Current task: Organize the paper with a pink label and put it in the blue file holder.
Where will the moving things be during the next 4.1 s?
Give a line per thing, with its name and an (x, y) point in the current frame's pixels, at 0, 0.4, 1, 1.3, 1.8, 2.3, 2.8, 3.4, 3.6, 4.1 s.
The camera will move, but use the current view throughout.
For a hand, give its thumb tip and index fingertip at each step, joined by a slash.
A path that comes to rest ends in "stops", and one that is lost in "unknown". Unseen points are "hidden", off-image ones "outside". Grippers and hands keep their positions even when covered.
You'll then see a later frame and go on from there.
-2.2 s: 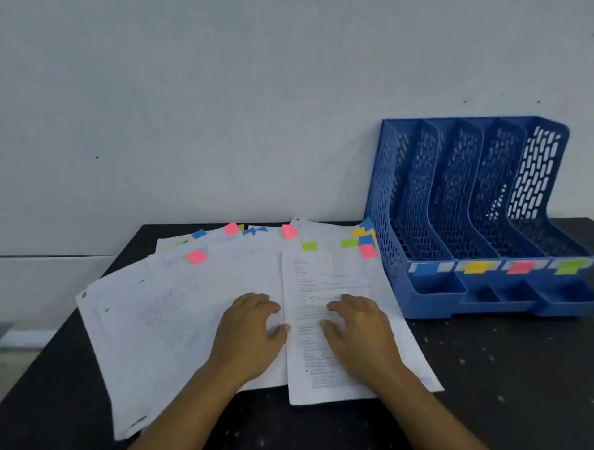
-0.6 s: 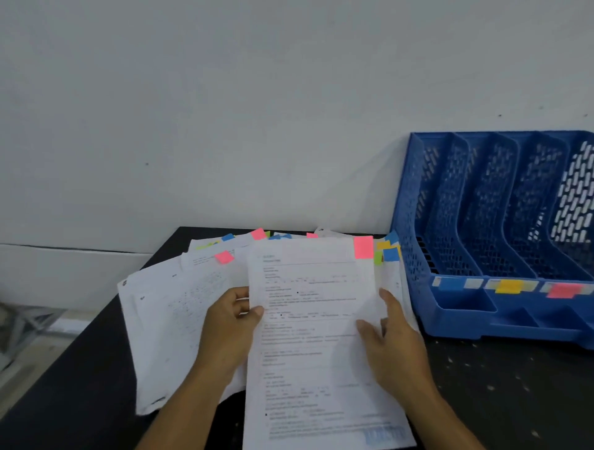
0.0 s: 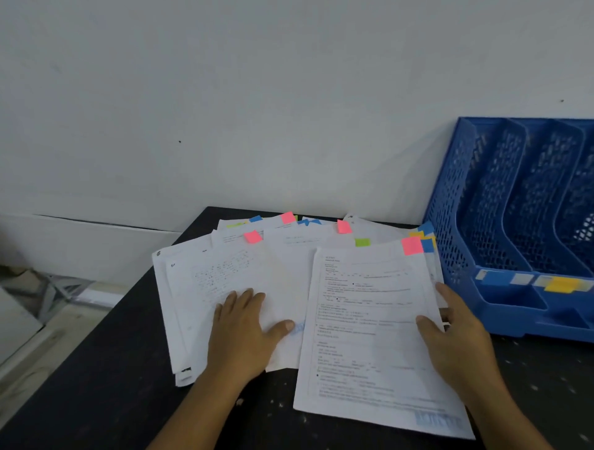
printed form with pink label: (376, 329) (381, 329) (380, 323) (375, 328) (369, 328) (397, 360) (396, 397) (388, 385) (381, 384) (371, 381)
handwritten sheet with pink label: (232, 302) (234, 300) (236, 295) (235, 305) (235, 306) (318, 309) (382, 308) (381, 298) (379, 298) (371, 298)
mostly blank sheet with pink label: (299, 264) (299, 264) (299, 264) (299, 264) (299, 264) (299, 264) (299, 264) (256, 275) (255, 275) (251, 274)
left hand: (289, 314)/(259, 284) (306, 318)/(275, 281) (272, 290)/(275, 281) (310, 335)/(290, 291) (325, 321)/(314, 313) (386, 355)/(388, 346) (317, 301)/(309, 273) (276, 298)/(262, 268) (310, 305)/(287, 273) (287, 278)/(281, 268)
right hand: (420, 317)/(436, 282) (425, 316)/(437, 281) (426, 315)/(427, 290) (420, 318)/(419, 296) (416, 316)/(413, 296) (401, 293)/(384, 314) (440, 320)/(455, 278) (441, 316)/(446, 277) (437, 315)/(436, 282) (431, 311)/(422, 292)

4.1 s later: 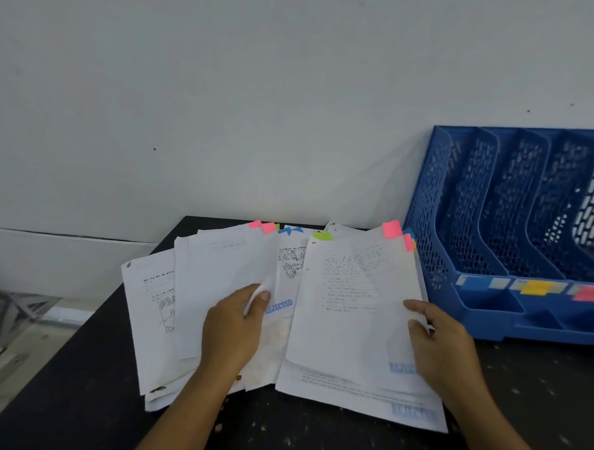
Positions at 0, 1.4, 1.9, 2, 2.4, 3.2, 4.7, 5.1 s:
printed form with pink label: (357, 394) (364, 393) (350, 396) (342, 397) (371, 411) hidden hidden hidden
mostly blank sheet with pink label: (230, 288) (354, 305) (347, 306) (355, 311) hidden hidden hidden hidden
typed sheet with pink label: (182, 288) (234, 285) (256, 282) (286, 287) (325, 309) (322, 328) (337, 254) (351, 196)
left hand: (267, 291)/(262, 280) (274, 299)/(251, 281) (272, 288)/(269, 279) (298, 297)/(294, 289) (362, 348)/(349, 325) (283, 305)/(256, 273) (290, 229)/(289, 213) (288, 183)/(296, 162)
right hand: (414, 320)/(405, 300) (415, 323)/(417, 286) (400, 323)/(400, 288) (395, 323)/(390, 295) (379, 306)/(372, 314) (384, 314)/(379, 308) (403, 250)/(389, 237) (414, 208)/(405, 194)

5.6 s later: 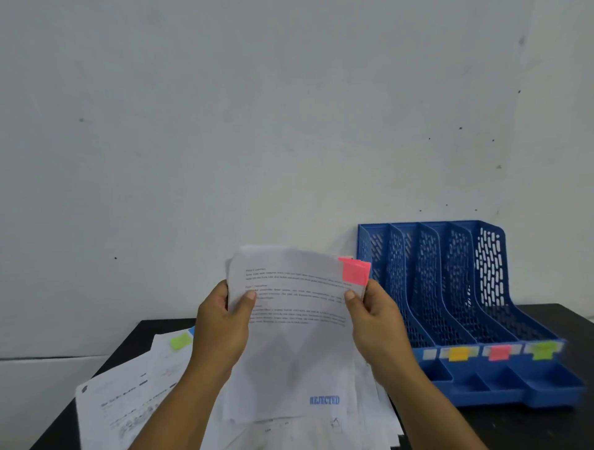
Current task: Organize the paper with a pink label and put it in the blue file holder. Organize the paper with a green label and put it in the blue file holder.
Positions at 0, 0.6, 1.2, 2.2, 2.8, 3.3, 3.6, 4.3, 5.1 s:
typed sheet with pink label: (295, 334) (292, 332) (311, 327) (532, 251) (475, 272) (479, 278) (480, 279) (460, 276) (460, 276)
left hand: (250, 289)/(251, 281) (246, 323)/(249, 313) (265, 323)/(264, 309) (453, 336)/(435, 309) (450, 339)/(436, 324) (452, 339)/(437, 325) (440, 330)/(432, 312) (294, 384)/(295, 373) (220, 427)/(206, 407)
right hand: (348, 289)/(340, 283) (338, 322)/(334, 313) (353, 340)/(345, 333) (580, 279)/(566, 285) (496, 302)/(492, 314) (504, 291)/(504, 310) (499, 287)/(528, 284) (332, 363)/(330, 346) (272, 447)/(278, 435)

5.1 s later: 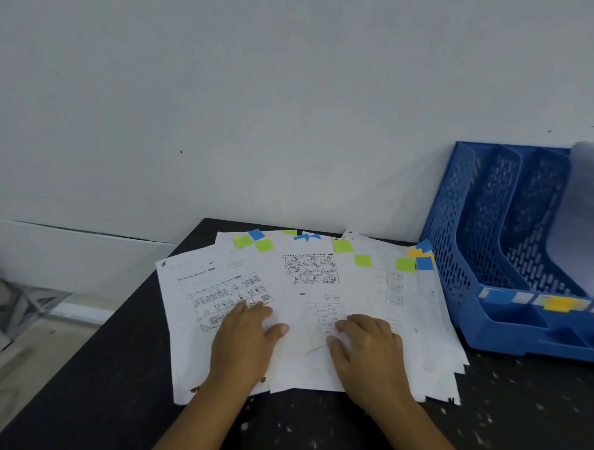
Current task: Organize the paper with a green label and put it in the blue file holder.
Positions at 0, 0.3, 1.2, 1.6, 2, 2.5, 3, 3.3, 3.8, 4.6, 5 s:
picture worksheet with green label: (227, 311) (227, 309) (299, 301) (354, 310) (381, 305) (360, 311) hidden hidden hidden hidden hidden
picture grid worksheet with green label: hidden hidden (243, 317) (243, 317) (251, 309) (266, 300) (381, 308) (390, 310) (393, 308) (387, 311) hidden
picture and table worksheet with green label: (314, 292) (314, 292) (314, 292) (314, 292) (314, 292) (314, 292) (314, 292) (314, 292) (261, 291) (280, 283) (349, 305)
left hand: (284, 319)/(270, 300) (277, 316)/(275, 317) (340, 373)/(333, 324) (345, 357)/(344, 334) (294, 325)/(257, 293) (267, 293)/(268, 280) (372, 324)/(367, 308) (367, 325)/(357, 300) (299, 319)/(268, 286) (309, 301)/(301, 283) (386, 339)/(368, 314)
right hand: (333, 345)/(337, 337) (333, 345)/(337, 339) (378, 324)/(378, 309) (399, 327)/(411, 294) (437, 326)/(426, 299) (416, 328)/(405, 305) (414, 304)/(396, 328) (404, 333)/(409, 313) (433, 333)/(426, 306) (420, 333)/(410, 310) (398, 315)/(399, 326)

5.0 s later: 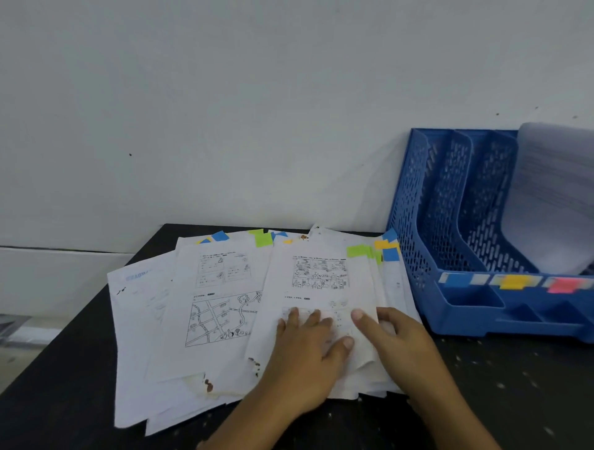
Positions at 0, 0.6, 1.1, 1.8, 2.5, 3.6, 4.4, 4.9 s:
picture and table worksheet with green label: (317, 302) (339, 307) (339, 313) hidden hidden hidden hidden hidden
map worksheet with green label: (218, 302) (218, 302) (272, 291) (314, 303) (219, 323) (206, 329) hidden hidden
picture grid worksheet with green label: hidden hidden hidden hidden (309, 312) (344, 290) (242, 324) (218, 329)
table worksheet with green label: (356, 296) (356, 296) (356, 296) (356, 296) (356, 296) (356, 296) (356, 296) (331, 302)
left hand: (348, 335)/(332, 310) (277, 322)/(250, 291) (308, 300)/(304, 280) (271, 297)/(248, 270) (181, 320)/(180, 289) (167, 330)/(161, 296) (188, 330)/(189, 297) (158, 335)/(163, 300)
right hand: (358, 309)/(360, 320) (393, 332)/(414, 293) (375, 324)/(372, 304) (360, 318)/(363, 292) (312, 340)/(332, 309) (375, 293)/(371, 293) (321, 323)/(327, 303) (314, 334)/(325, 305)

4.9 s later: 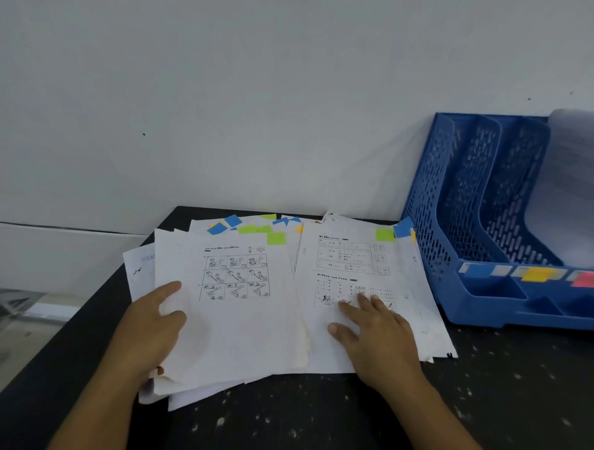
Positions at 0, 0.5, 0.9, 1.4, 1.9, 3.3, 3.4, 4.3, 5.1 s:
picture grid worksheet with green label: (234, 311) (232, 309) (246, 308) hidden hidden hidden hidden hidden hidden
table worksheet with green label: (353, 288) (353, 288) (338, 265) (257, 293) (261, 280) (304, 227) (303, 223) (314, 228) (350, 210)
left hand: (177, 314)/(180, 281) (174, 315)/(178, 281) (200, 301)/(194, 272) (217, 302)/(186, 265) (215, 309)/(217, 272) (245, 183)/(233, 162) (248, 179)/(234, 156) (258, 203)/(260, 185) (303, 187)/(293, 158)
right hand: (331, 319)/(340, 291) (318, 324)/(333, 293) (336, 297)/(329, 286) (247, 342)/(254, 318) (303, 267)/(331, 235) (362, 195)/(368, 174) (360, 194)/(362, 176) (365, 224)/(361, 206) (401, 226)/(398, 210)

